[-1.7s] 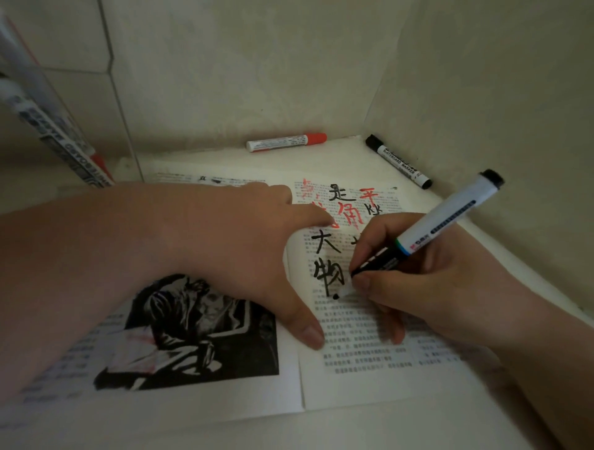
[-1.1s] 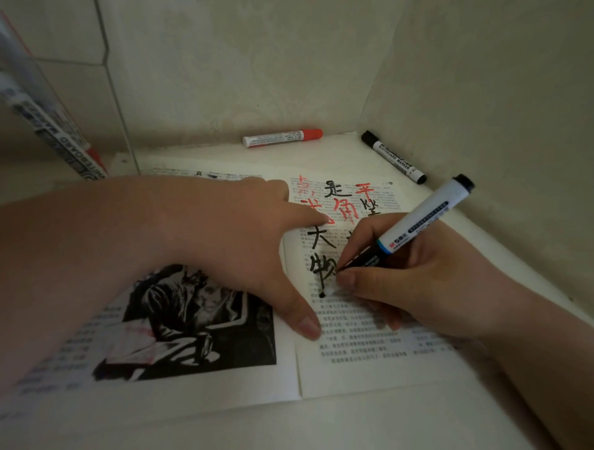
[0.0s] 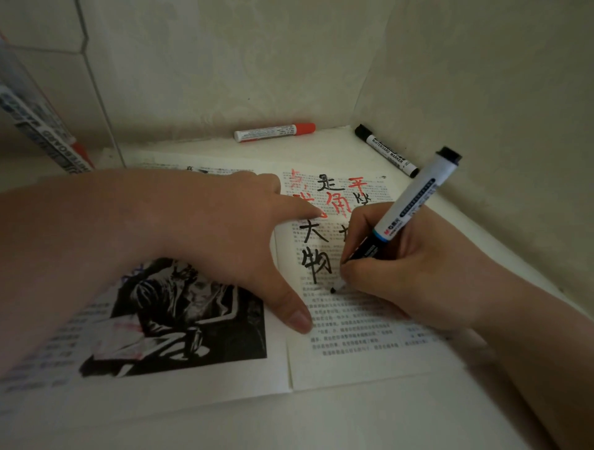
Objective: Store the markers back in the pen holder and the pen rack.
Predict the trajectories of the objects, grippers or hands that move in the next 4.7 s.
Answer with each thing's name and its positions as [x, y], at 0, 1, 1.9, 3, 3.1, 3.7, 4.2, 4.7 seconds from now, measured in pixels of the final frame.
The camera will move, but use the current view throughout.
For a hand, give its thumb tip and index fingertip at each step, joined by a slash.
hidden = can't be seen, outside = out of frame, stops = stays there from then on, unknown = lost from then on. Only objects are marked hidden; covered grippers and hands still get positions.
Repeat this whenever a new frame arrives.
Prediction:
black marker with blue ring: [397, 219] [394, 237] [407, 227] [424, 191] [415, 190] [393, 179] [378, 177] hidden
left hand: [317, 326]/[329, 206] [315, 316]/[330, 200] [317, 319]/[331, 197] [350, 248]/[387, 133] [344, 249]/[375, 144] [356, 249]/[378, 139] [359, 249]/[385, 165] unknown
right hand: [337, 272]/[351, 268] [325, 294]/[341, 288] [356, 281]/[365, 278] [362, 218]/[375, 213] [363, 218]/[365, 209] [374, 164]/[423, 86] [365, 156]/[387, 99] unknown

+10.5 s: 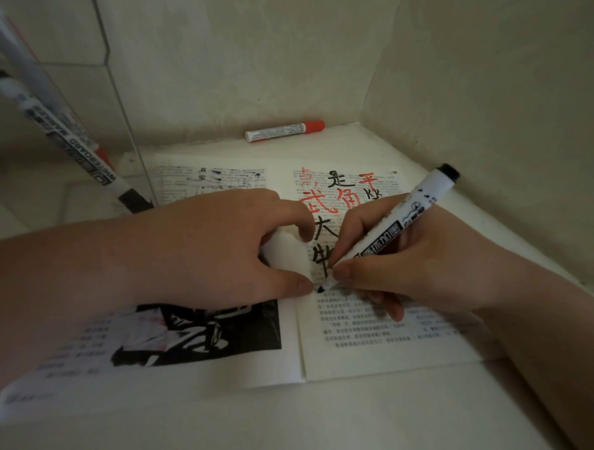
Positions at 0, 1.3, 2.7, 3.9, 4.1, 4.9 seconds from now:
white marker with black cap: [390, 229] [408, 218] [408, 225] [421, 250] [454, 187] [417, 187]
left hand: [321, 286]/[319, 233] [327, 288]/[321, 235] [328, 287]/[321, 235] [328, 287]/[320, 234] [327, 257]/[326, 218] [367, 284]/[370, 204]
right hand: [333, 274]/[342, 277] [346, 264]/[359, 266] [358, 274]/[367, 272] [365, 293]/[371, 283] [381, 236]/[376, 217] [356, 207]/[366, 224]

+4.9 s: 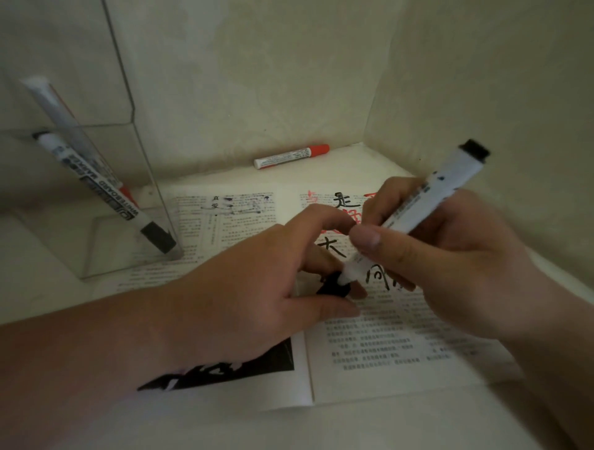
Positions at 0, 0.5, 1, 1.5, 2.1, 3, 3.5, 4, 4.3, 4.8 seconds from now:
white marker with black cap: [411, 213] [348, 213] [344, 234] [355, 209] hidden hidden hidden hidden hidden hidden
left hand: [371, 307]/[370, 228] [359, 285]/[340, 249] [324, 295]/[335, 275] [345, 257]/[331, 256] unknown
right hand: [355, 233]/[367, 247] [319, 237]/[348, 111] [301, 260]/[327, 156] [364, 186]/[374, 117] unknown

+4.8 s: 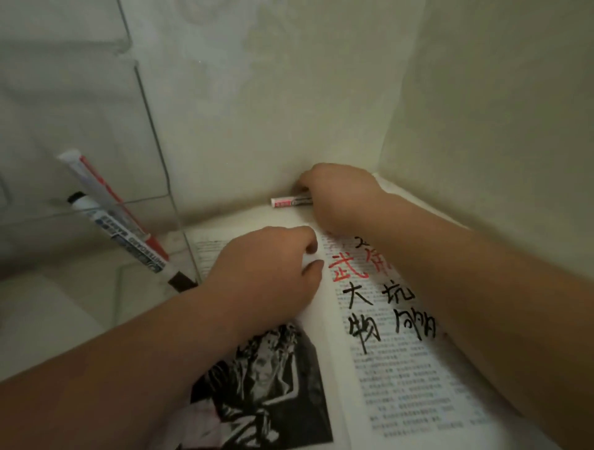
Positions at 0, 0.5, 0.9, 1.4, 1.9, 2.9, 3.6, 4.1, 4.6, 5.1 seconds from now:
red whiteboard marker: [302, 200] [391, 230] [396, 265] [402, 266] [453, 288] [452, 312] [447, 319] [448, 311] [452, 330] [457, 311]
left hand: [326, 248]/[317, 236] [364, 268]/[346, 249] [360, 280]/[367, 280] [386, 287]/[379, 280] outside/[372, 303] [395, 429]/[383, 285] outside/[386, 292] outside/[367, 306] outside/[367, 302] outside/[365, 302]
right hand: [320, 198]/[299, 190] [373, 242]/[393, 235] [389, 259]/[394, 269] [392, 256]/[396, 270] [429, 315]/[409, 307] [385, 347]/[393, 345] [385, 359]/[384, 345] [393, 356]/[396, 352] [405, 380]/[406, 374] [401, 346]/[405, 350]

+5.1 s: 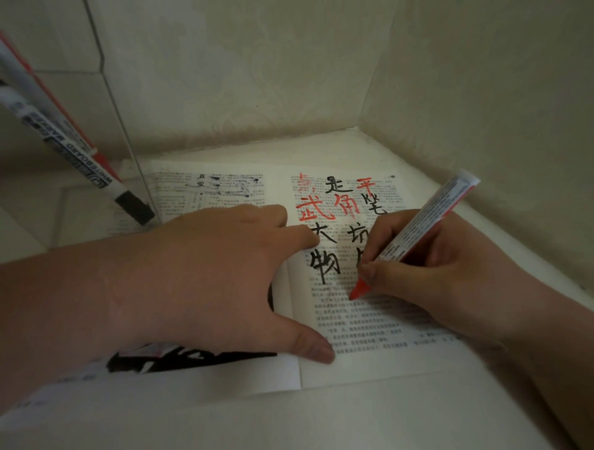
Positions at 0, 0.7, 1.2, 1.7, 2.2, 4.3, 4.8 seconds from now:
red whiteboard marker: [414, 237] [424, 232] [434, 225] [453, 208] [393, 230] hidden hidden
left hand: [351, 367]/[328, 235] [354, 374]/[338, 232] [350, 376]/[334, 233] [333, 250]/[368, 167] [340, 253]/[363, 189] unknown
right hand: [357, 270]/[360, 275] [371, 272]/[372, 273] [377, 262]/[381, 260] [421, 224]/[402, 213] [374, 254]/[371, 230] unknown

